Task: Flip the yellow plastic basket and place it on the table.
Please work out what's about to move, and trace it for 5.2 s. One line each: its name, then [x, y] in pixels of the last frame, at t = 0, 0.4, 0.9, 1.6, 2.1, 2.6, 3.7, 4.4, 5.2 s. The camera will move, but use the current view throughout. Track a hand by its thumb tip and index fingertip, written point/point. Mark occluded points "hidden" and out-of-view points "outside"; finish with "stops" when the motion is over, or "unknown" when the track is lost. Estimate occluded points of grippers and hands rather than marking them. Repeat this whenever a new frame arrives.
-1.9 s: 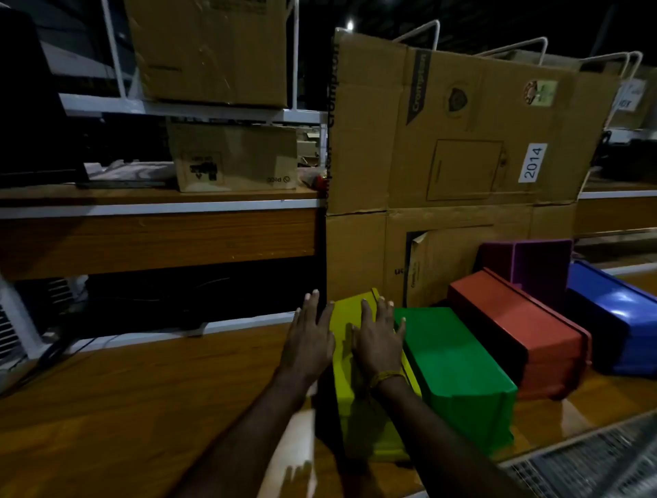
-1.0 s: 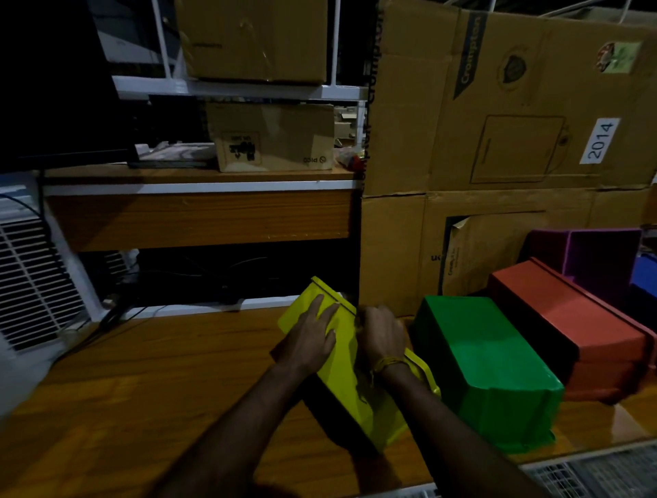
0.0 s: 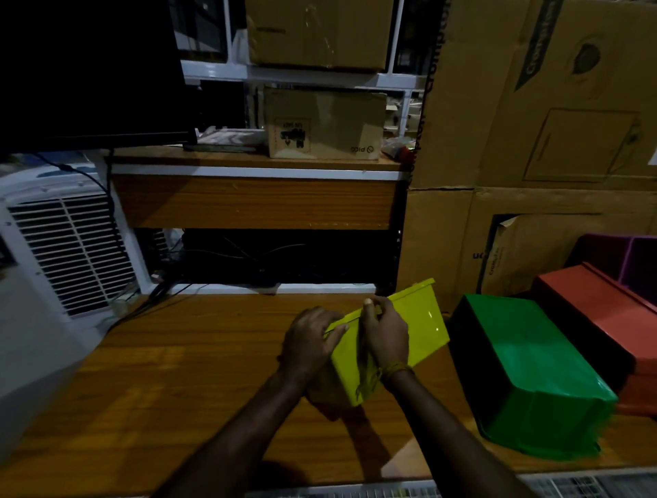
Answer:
yellow plastic basket: [372, 344] [383, 353] [379, 340] [354, 346] [342, 340] [327, 344] [334, 346] [320, 347] [217, 351]
left hand: [346, 325]/[342, 317] [344, 318]/[340, 312] [313, 320]/[316, 320] [331, 351]/[308, 336] [328, 379]/[331, 367] [368, 385]/[366, 367] [296, 343]/[294, 333] [273, 347]/[275, 345] [118, 359]/[122, 362]
right hand: [367, 303]/[371, 303] [393, 311]/[398, 305] [428, 313]/[430, 319] [379, 358]/[405, 336] [393, 356]/[396, 349] [386, 362]/[382, 355] [410, 316]/[401, 335] [372, 343]/[371, 342] [229, 359]/[237, 358]

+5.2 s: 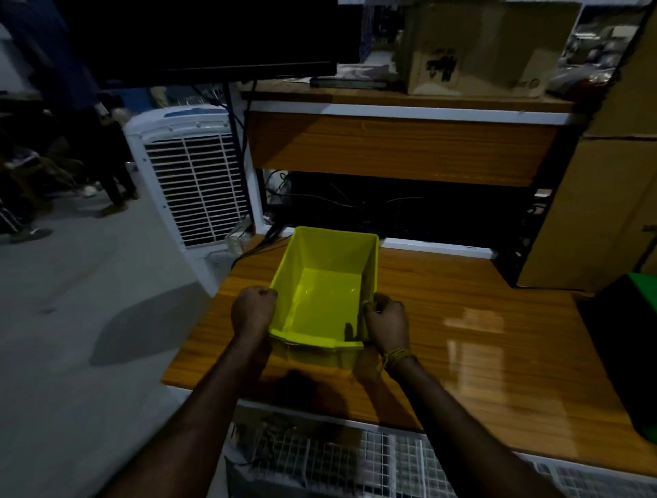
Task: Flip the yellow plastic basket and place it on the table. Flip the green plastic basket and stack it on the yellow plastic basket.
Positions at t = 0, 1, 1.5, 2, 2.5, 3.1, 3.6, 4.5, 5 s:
yellow plastic basket: [326, 295] [260, 283] stops
green plastic basket: [628, 344] [628, 344] [628, 344] [628, 344] [610, 361] [546, 337] [510, 301] [508, 305] [488, 309]
left hand: [269, 289]/[269, 292] [347, 288]/[343, 273] [507, 308]/[501, 287] outside outside/[652, 343] [594, 339]/[567, 319] [521, 362]/[497, 326] [513, 293]/[491, 293] [459, 329]/[448, 305]
right hand: [366, 305]/[369, 305] [373, 306]/[380, 289] [538, 319]/[544, 300] outside outside outside [596, 381]/[630, 360] outside [586, 375]/[618, 344]

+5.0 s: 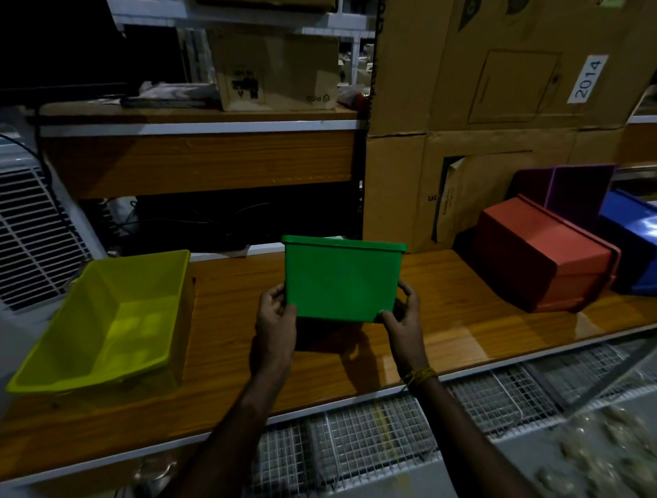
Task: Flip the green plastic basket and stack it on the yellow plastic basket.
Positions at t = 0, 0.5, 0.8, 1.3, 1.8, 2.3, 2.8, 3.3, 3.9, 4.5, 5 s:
green plastic basket: [342, 285] [322, 307] [317, 303] [318, 298] [326, 301] [329, 296] [325, 304] [322, 301] [330, 290] [331, 292] [324, 293]
left hand: [291, 308]/[281, 290] [291, 339]/[271, 335] [314, 340]/[280, 322] [315, 357]/[306, 350] [286, 338]/[285, 320] [353, 337]/[351, 337] [294, 334]/[296, 317] [287, 304]/[289, 296] [283, 260]/[288, 258] [303, 301]/[299, 293] [301, 299]/[299, 291]
right hand: [382, 313]/[396, 284] [365, 337]/[368, 307] [347, 346]/[345, 326] [359, 324]/[353, 307] [378, 321]/[378, 309] [379, 338]/[367, 324] [380, 324]/[378, 310] [373, 295]/[374, 294] [375, 259]/[373, 264] [370, 292]/[369, 281] [362, 288]/[361, 280]

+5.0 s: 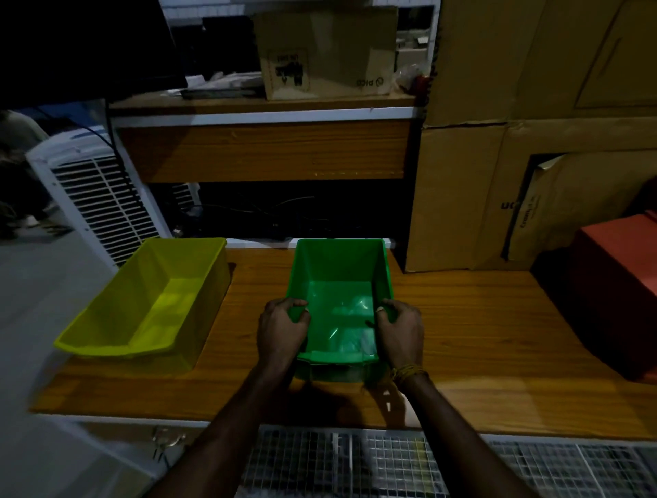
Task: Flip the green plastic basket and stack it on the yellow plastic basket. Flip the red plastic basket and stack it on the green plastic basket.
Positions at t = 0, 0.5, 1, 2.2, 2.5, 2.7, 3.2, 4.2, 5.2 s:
green plastic basket: [339, 306] [315, 284] [228, 233] [191, 281] [194, 287] [196, 289] [178, 292] stops
red plastic basket: [618, 287] [618, 287] [618, 287] [618, 287] [618, 287] [618, 287] [618, 287] [618, 287] outside
left hand: [307, 310]/[307, 300] [238, 265]/[239, 264] [86, 212]/[98, 214] [76, 282]/[82, 284] [86, 292]/[92, 293] [95, 298]/[98, 295] [210, 284]/[213, 269] [620, 302]/[613, 278] [599, 271]/[608, 251]
right hand: [380, 309]/[383, 299] [327, 279]/[331, 273] [193, 228]/[206, 224] [156, 289]/[166, 281] [169, 300]/[177, 292] [172, 305]/[179, 296] [242, 295]/[254, 282] outside outside/[656, 271]

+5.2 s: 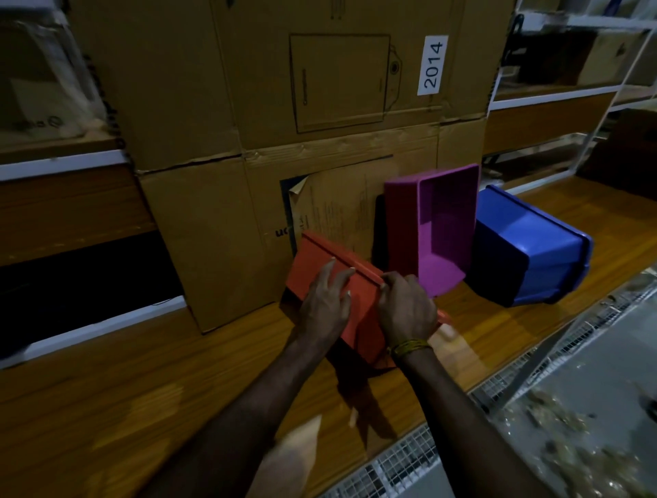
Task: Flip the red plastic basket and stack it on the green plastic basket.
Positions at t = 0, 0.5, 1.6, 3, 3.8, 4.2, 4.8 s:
red plastic basket: [359, 300] [326, 317] [238, 391] [233, 393] [190, 390] [187, 388] [181, 384]
left hand: [346, 291]/[349, 268] [276, 336]/[282, 327] [127, 444]/[131, 424] [68, 437]/[83, 433] outside outside/[53, 497] outside/[134, 493]
right hand: [385, 286]/[384, 277] [338, 366]/[329, 352] [234, 426]/[246, 402] [256, 429]/[253, 411] [210, 445]/[207, 423] [201, 438]/[204, 428] [183, 455]/[183, 443]

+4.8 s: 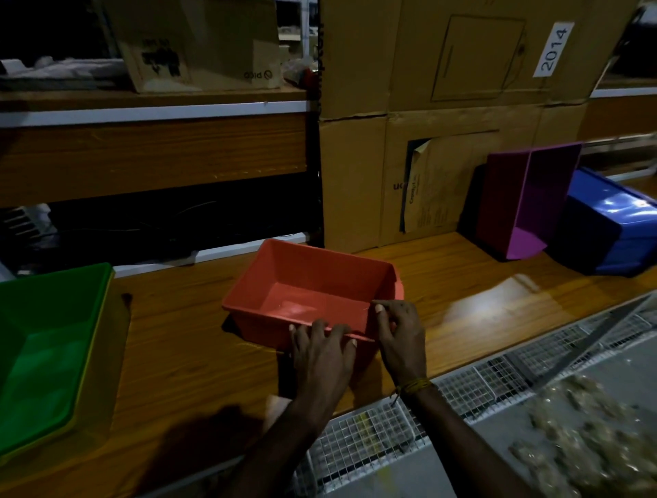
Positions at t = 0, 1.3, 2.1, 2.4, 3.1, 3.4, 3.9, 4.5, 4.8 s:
red plastic basket: [313, 295] [279, 303] [275, 317] [275, 316] [295, 329] [297, 332] [246, 334] outside outside
left hand: [350, 341]/[342, 331] [185, 256]/[206, 250] [236, 321]/[227, 312] [249, 328]/[239, 317] [270, 357]/[261, 348] [268, 357]/[262, 349] [204, 335]/[205, 333] outside outside
right hand: [381, 308]/[376, 304] [355, 228]/[335, 239] [347, 287]/[331, 299] [328, 296]/[323, 316] [336, 333]/[333, 325] [338, 334]/[333, 326] [289, 325]/[290, 318] [38, 274]/[70, 264] outside

